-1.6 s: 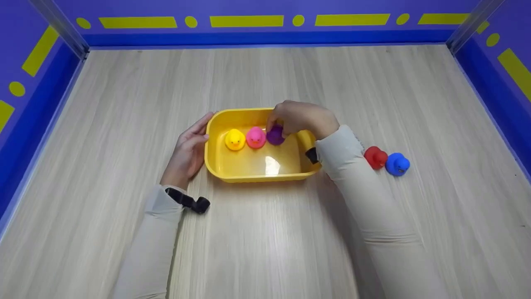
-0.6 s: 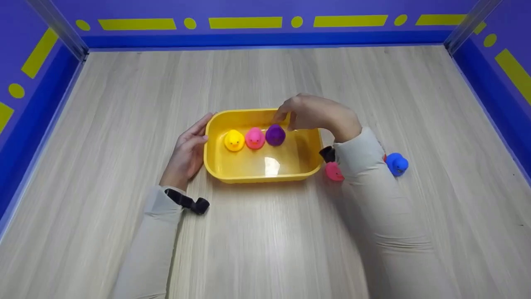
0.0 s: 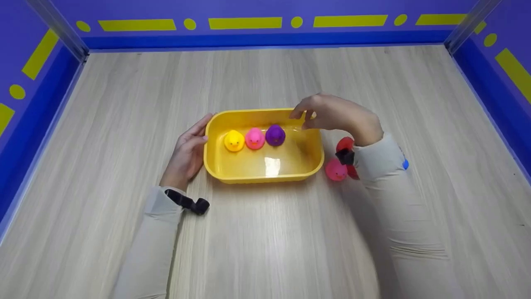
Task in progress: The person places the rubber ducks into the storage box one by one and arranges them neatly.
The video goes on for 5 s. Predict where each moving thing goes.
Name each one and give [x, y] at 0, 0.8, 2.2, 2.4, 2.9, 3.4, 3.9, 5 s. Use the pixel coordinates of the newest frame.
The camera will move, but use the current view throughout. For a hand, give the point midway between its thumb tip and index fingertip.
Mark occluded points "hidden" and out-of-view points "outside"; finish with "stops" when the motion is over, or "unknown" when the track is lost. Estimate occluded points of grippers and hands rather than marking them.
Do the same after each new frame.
red rubber duck: [345, 146] [345, 146] [345, 146] [347, 148] [344, 146] [342, 144] [340, 139] [331, 123]
right hand: [302, 128] [326, 133] [354, 152] [352, 153] [350, 151] [347, 149] [345, 145] [337, 130]

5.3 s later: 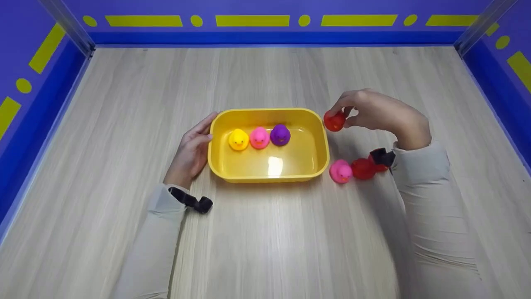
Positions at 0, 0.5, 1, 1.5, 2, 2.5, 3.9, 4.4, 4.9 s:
red rubber duck: [334, 121] [325, 119] [313, 120] [303, 125] [299, 130] [298, 134] stops
right hand: [339, 128] [330, 126] [319, 125] [308, 129] [305, 133] [305, 133] [305, 136] [302, 134] [307, 127]

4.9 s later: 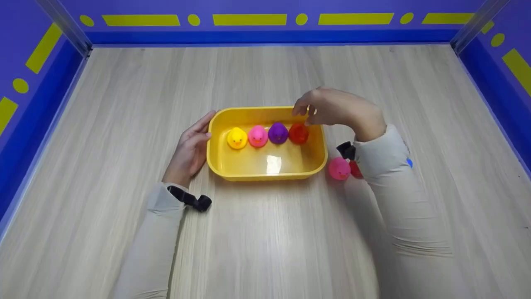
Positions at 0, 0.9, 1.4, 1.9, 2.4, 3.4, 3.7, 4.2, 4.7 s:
pink rubber duck: [339, 169] [339, 169] [339, 169] [339, 169] [340, 170] [338, 161] [339, 157] [340, 151] [340, 141]
right hand: [304, 125] [332, 139] [338, 157] [342, 168] [342, 175] [342, 165] [343, 162] [345, 158] [345, 148]

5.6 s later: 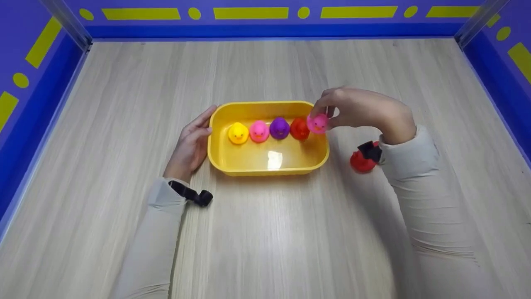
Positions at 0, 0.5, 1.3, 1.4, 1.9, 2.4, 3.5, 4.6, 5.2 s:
pink rubber duck: [318, 123] [295, 125] [266, 137] [263, 138] [255, 146] [245, 151] stops
right hand: [322, 130] [299, 130] [274, 142] [271, 143] [262, 150] [253, 152] [247, 156] [262, 142] [292, 133]

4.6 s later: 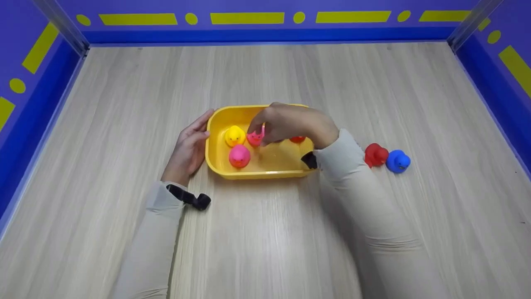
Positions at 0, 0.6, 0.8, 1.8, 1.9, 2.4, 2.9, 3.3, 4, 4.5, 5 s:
red rubber duck: [359, 162] [359, 162] [359, 162] [359, 162] [359, 162] [359, 162] [357, 162] [354, 160] [352, 151] [351, 141] [346, 136]
right hand: [259, 145] [289, 136] [302, 134] [346, 149] [349, 151] [356, 161] [357, 165] [355, 165] [355, 158] [355, 151] [351, 146]

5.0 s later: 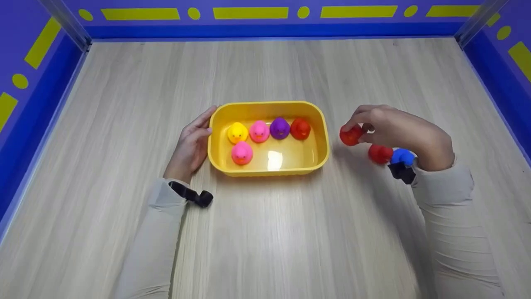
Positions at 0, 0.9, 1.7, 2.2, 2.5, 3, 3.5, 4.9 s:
red rubber duck: [351, 135] [332, 131] [296, 135] [283, 139] [277, 142] [265, 149] [258, 153] [257, 153]
right hand: [355, 144] [336, 141] [301, 141] [289, 144] [285, 145] [272, 152] [263, 154] [259, 155]

